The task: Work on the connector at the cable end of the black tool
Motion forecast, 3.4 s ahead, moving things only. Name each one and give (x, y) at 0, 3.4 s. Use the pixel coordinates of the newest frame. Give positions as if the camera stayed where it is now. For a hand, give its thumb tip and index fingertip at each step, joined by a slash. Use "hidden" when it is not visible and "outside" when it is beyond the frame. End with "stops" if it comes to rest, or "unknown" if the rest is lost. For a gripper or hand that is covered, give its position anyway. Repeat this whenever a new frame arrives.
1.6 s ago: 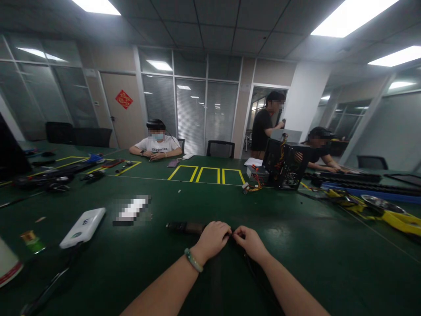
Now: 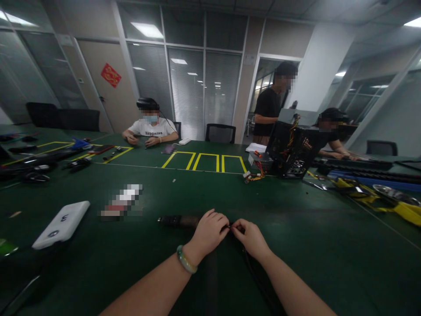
left hand: (228, 228)/(229, 227) (219, 223)/(224, 220)

